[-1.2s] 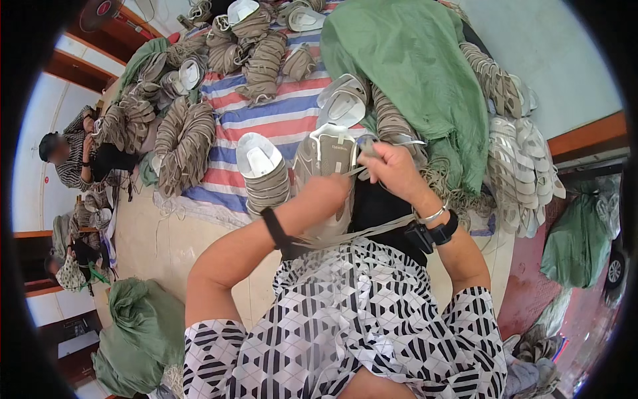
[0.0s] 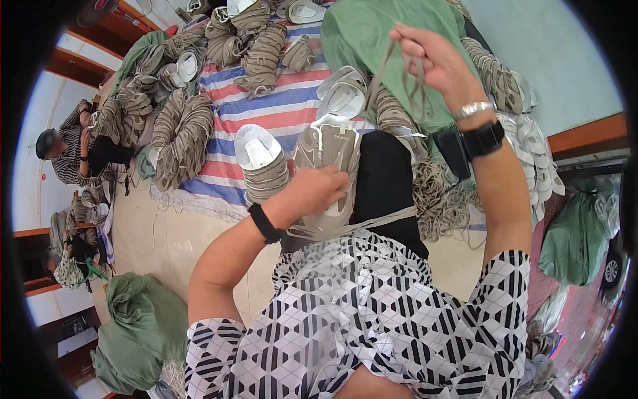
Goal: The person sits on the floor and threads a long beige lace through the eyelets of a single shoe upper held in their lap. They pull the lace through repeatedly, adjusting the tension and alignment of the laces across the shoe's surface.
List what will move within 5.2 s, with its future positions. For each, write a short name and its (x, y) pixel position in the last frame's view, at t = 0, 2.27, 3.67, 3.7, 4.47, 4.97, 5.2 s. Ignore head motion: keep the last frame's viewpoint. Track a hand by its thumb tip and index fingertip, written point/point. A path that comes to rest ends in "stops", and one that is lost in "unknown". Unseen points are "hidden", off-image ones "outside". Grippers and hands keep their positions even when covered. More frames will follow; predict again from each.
long beige shoelace: (389, 65) (360, 181) (339, 183) (338, 182) (336, 176) (345, 178) (346, 182)
left hand: (338, 191)/(341, 184) (275, 156)/(278, 153) (319, 176)/(315, 172) (318, 174)/(315, 169) (325, 166)/(322, 166) (345, 175)/(343, 171) (347, 178)/(342, 175)
right hand: (403, 28)/(396, 39) (435, 149)/(429, 138) (361, 178)/(357, 173) (362, 176)/(356, 171) (354, 181)/(353, 178) (359, 181)/(362, 178) (360, 181)/(363, 178)

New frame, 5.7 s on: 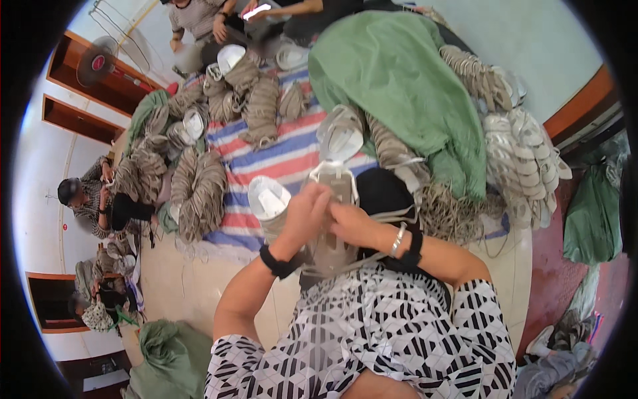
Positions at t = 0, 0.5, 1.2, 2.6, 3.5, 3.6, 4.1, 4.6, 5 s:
left hand: (325, 195)/(326, 197) (148, 218)/(147, 217) (308, 231)/(312, 226) (316, 217)/(314, 215) (253, 199)/(251, 193) (246, 203)/(244, 197) (289, 204)/(294, 196) (322, 218)/(321, 227) (322, 216)/(321, 224)
right hand: (327, 221)/(326, 218) (546, 167)/(546, 160) (361, 240)/(359, 237) (358, 213)/(360, 213) (362, 198)/(367, 197) (361, 213)/(365, 211) (402, 193)/(399, 187) (366, 209)/(369, 208) (359, 209)/(364, 210)

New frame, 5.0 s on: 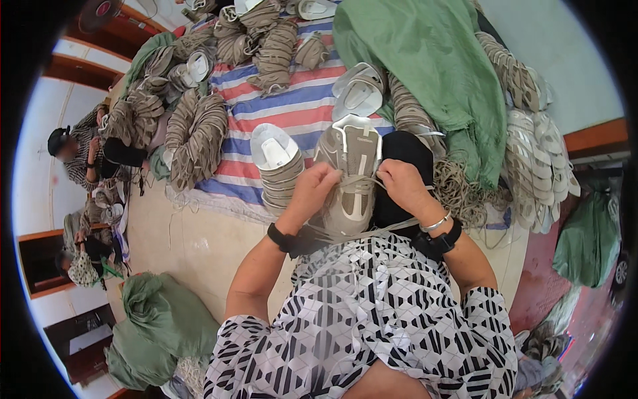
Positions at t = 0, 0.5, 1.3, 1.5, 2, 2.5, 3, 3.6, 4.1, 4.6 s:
long beige shoelace: (357, 182) (358, 182) (351, 183) (351, 182) (354, 185) (351, 185) (369, 169) (357, 171) stops
left hand: (338, 173)/(334, 182) (346, 174)/(333, 169) (334, 183)/(335, 172) (346, 175)/(337, 168) (350, 131)/(350, 143) (354, 130)/(356, 139) (374, 165)/(377, 167) (300, 148)/(306, 139) (337, 172)/(331, 174) (329, 179)/(322, 173)
right hand: (379, 173)/(384, 174) (381, 174)/(381, 171) (375, 168)/(374, 165) (370, 152)/(375, 154) (355, 151)/(356, 151) (348, 157)/(347, 161) (387, 127)/(384, 147) (504, 145)/(501, 146) (408, 151)/(404, 156) (430, 151)/(426, 153)

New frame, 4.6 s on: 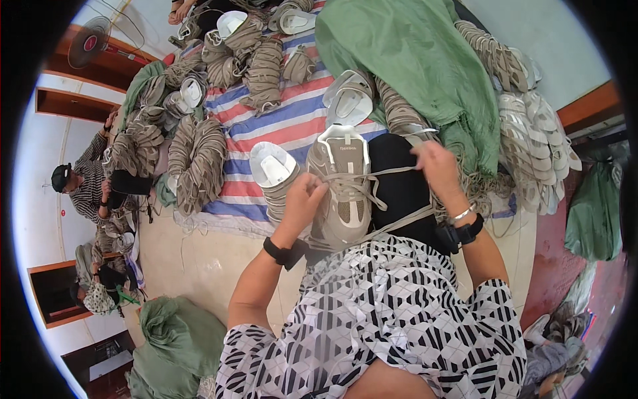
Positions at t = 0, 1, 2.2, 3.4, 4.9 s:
left hand: (326, 189)/(318, 185) (247, 144)/(246, 149) (337, 183)/(342, 177) (331, 172)/(328, 174) (345, 164)/(342, 161)
right hand: (420, 149)/(417, 151) (380, 183)/(381, 178) (418, 153)/(412, 146) (381, 171)/(376, 167) (366, 161)/(366, 156)

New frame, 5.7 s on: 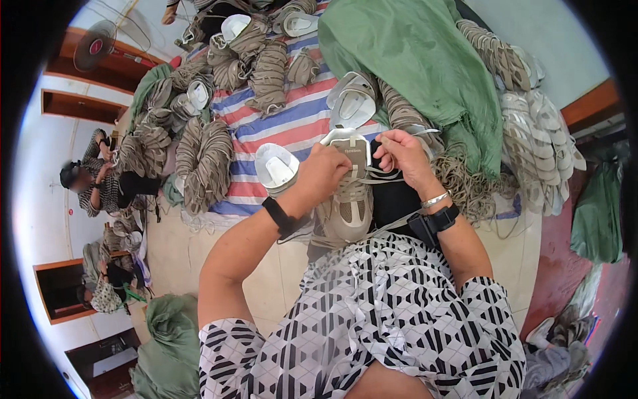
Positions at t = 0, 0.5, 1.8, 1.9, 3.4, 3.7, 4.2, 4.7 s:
long beige shoelace: (356, 182) (359, 180) (347, 182) stops
left hand: (345, 169)/(346, 165) (350, 174)/(356, 166) (309, 275)/(301, 275) (311, 278)/(305, 278) (338, 164)/(338, 161) (336, 165)/(334, 164) (336, 168)/(334, 163) (337, 172)/(329, 168)
right hand: (383, 139)/(378, 141) (357, 141)/(355, 142) (361, 165)/(363, 163) (362, 166)/(364, 165) (359, 166)/(360, 164) (356, 166)/(356, 165) (355, 168)/(356, 164) (349, 184)/(359, 178)

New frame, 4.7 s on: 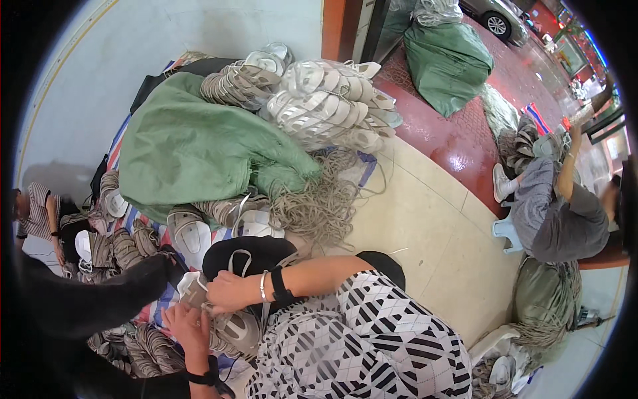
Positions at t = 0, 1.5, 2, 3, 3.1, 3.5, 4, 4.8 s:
long beige shoelace: (215, 314) (218, 309) (215, 314) (213, 305) (222, 294) (212, 304) (220, 301) (216, 308)
left hand: (204, 314)/(198, 317) (192, 309)/(195, 303) (171, 315)/(182, 307) (193, 333)/(192, 331) (223, 326)/(211, 321) (210, 315)/(210, 320) (208, 318)/(209, 319) (196, 313)/(195, 311)
right hand: (222, 309)/(224, 298) (198, 285)/(194, 276) (221, 301)/(226, 295) (278, 164)/(272, 176) (255, 174)/(247, 182) (217, 286)/(213, 281) (255, 233)/(259, 234) (237, 299)/(234, 295)

